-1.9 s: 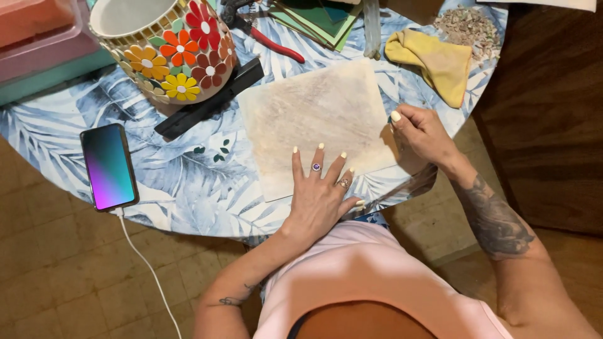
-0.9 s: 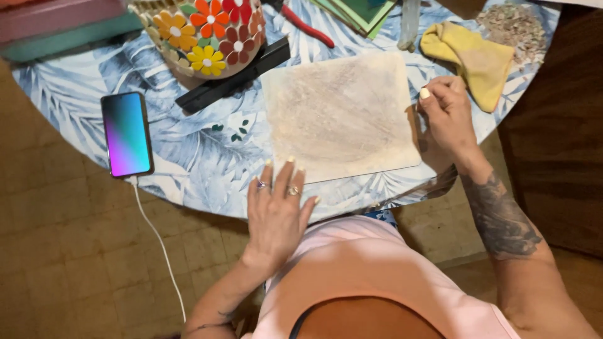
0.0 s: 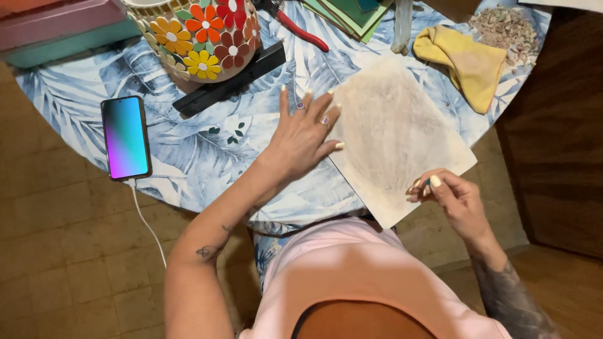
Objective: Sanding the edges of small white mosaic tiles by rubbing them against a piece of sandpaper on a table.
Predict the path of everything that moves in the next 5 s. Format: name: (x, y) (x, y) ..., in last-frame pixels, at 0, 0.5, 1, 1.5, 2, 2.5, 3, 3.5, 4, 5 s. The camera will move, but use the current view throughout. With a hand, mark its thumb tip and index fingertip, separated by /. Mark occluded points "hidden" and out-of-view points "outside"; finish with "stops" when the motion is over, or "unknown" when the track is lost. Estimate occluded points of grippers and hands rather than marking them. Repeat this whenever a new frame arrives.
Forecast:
worn beige sandpaper sheet: (396, 139) (385, 140) (355, 126) (351, 129) (369, 139) (361, 120) (363, 111) stops
small dark green mosaic tile: (427, 183) (467, 158) (427, 170) (428, 171) (443, 151) (425, 95) (430, 85) hidden hidden (303, 140)
red-handled tile nippers: (282, 16) (282, 16) (282, 16) (282, 16) (282, 16) (282, 16) (282, 16) (269, 5) outside outside
left hand: (341, 144)/(336, 110) (373, 217)/(392, 194) (314, 196)/(315, 194) (310, 194)/(313, 199) (383, 220)/(370, 228) (392, 191)/(392, 198) (314, 76)/(321, 46) (314, 20)/(312, 29) (330, 66)/(335, 54) (299, 150)/(297, 136)
right hand: (431, 182)/(417, 186) (473, 156)/(463, 164) (432, 167)/(422, 175) (432, 169)/(423, 179) (447, 148)/(449, 164) (439, 91)/(451, 102) (439, 82)/(445, 96) (438, 78)/(450, 91) (418, 62)/(422, 57) (301, 135)/(313, 147)

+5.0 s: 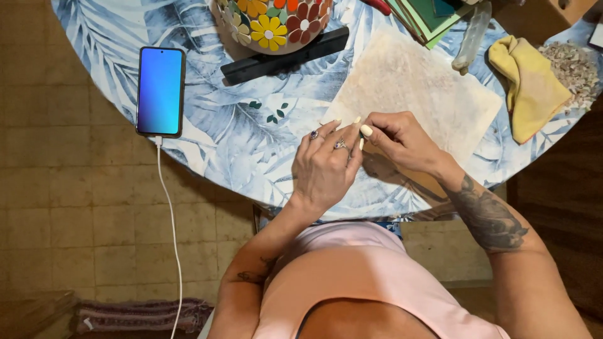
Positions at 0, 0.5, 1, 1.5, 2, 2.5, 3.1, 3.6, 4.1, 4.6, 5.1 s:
left hand: (357, 144)/(358, 130) (355, 178)/(346, 146) (360, 186)/(350, 151) (359, 187)/(348, 152) (361, 189)/(349, 154) (364, 189)/(352, 151) (368, 202)/(355, 147) (369, 204)/(355, 147) (366, 201)/(353, 143) (360, 191)/(349, 139) (363, 193)/(354, 139)
right hand: (362, 129)/(369, 144) (351, 128)/(359, 127) (337, 115)/(346, 114) (342, 122)/(350, 118) (372, 146)/(380, 149) (382, 152)/(389, 155) (371, 149)/(379, 151) (355, 134)/(362, 136) (348, 128)/(353, 123) (342, 101)/(346, 108) (347, 114)/(353, 115)

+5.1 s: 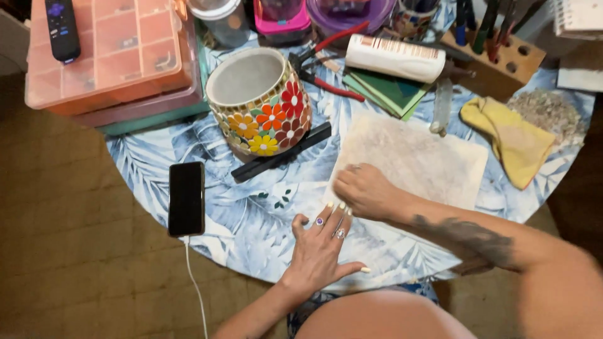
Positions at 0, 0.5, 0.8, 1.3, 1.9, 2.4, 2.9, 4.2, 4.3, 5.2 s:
worn beige sandpaper sheet: (408, 171) (412, 180) (412, 180) (412, 176) (413, 171) (413, 184) (417, 188) (417, 188) (417, 188) (410, 179)
small dark green mosaic tile: hidden hidden (395, 183) hidden hidden hidden (382, 198) (374, 202) (375, 202) hidden
left hand: (367, 266)/(348, 216) (378, 220)/(368, 193) (383, 205)/(388, 174) (356, 237)/(340, 207) (358, 243)/(340, 206) (358, 238)/(343, 207) (370, 214)/(386, 189) (370, 208)/(374, 196) (370, 208)/(374, 195) (352, 241)/(336, 214)
right hand: (340, 192)/(345, 192) (411, 179)/(413, 193) (401, 178)/(396, 198) (391, 216)/(401, 220) (351, 206)/(360, 208) (431, 190)/(439, 196) (384, 194)/(386, 211) (378, 198)/(387, 223) (378, 198)/(388, 222) (344, 190)/(351, 189)

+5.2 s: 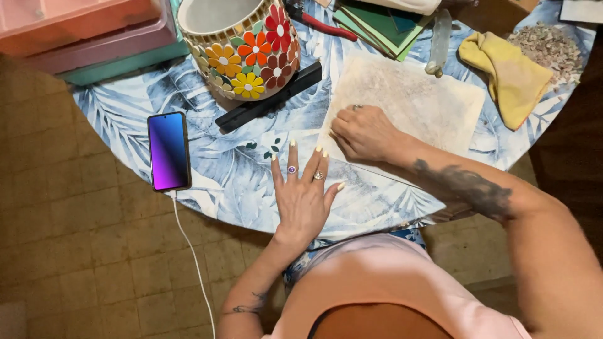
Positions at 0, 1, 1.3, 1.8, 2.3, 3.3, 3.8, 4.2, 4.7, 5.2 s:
small dark green mosaic tile: hidden hidden hidden (385, 140) hidden hidden hidden hidden hidden (370, 141)
left hand: (343, 183)/(326, 157) (342, 184)/(325, 157) (341, 182)/(325, 155) (348, 184)/(328, 160) (347, 186)/(331, 158) (345, 186)/(328, 158) (344, 185)/(329, 157) (346, 183)/(330, 157) (344, 185)/(330, 156) (353, 135)/(365, 125)
right hand: (334, 133)/(341, 133) (318, 134)/(325, 134) (424, 160)/(426, 164) (391, 136)/(402, 155) (357, 162)/(364, 161) (353, 164)/(361, 162) (369, 169)/(377, 167) (376, 170)/(381, 169) (435, 143)/(454, 138) (378, 138)/(378, 156)

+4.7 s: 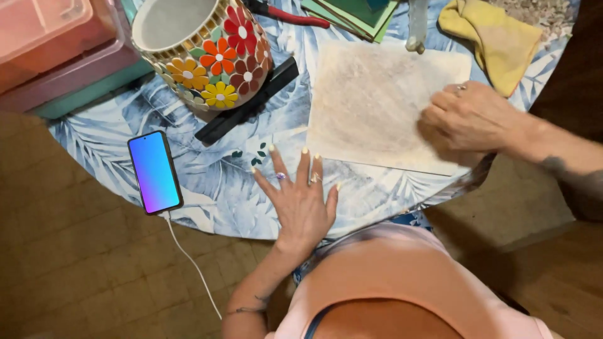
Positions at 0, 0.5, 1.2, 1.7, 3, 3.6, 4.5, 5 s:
small dark green mosaic tile: hidden (354, 138) (354, 135) (355, 134) (350, 148) (357, 147) (351, 150) (347, 155)
left hand: (335, 186)/(317, 157) (333, 138)/(346, 124) (344, 142)/(349, 130) (351, 142)/(350, 133) (325, 139)/(347, 140) (348, 151)/(353, 143) (335, 147)/(350, 148) (324, 169)/(329, 157)
right hand: (425, 128)/(444, 120) (362, 135)/(365, 152) (358, 126)/(360, 148) (360, 131)/(355, 152) (356, 147)/(349, 162) (363, 141)/(357, 160) (360, 153)/(344, 165) (351, 152)/(357, 167)

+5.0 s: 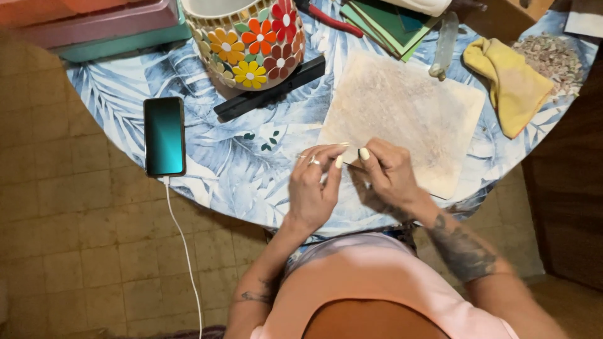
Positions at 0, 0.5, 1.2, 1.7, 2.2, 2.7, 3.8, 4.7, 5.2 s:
left hand: (338, 160)/(344, 150) (339, 190)/(323, 157) (340, 189)/(323, 156) (345, 182)/(331, 153) (357, 167)/(358, 154) (343, 185)/(323, 154) (341, 186)/(322, 153) (363, 138)/(363, 142) (353, 152)/(360, 142)
right hand: (363, 151)/(366, 167) (326, 146)/(337, 145) (321, 146)/(331, 147) (414, 144)/(419, 142) (367, 155)/(372, 172) (355, 162)/(364, 162) (329, 153)/(339, 154) (374, 142)/(369, 162) (371, 141)/(365, 162)

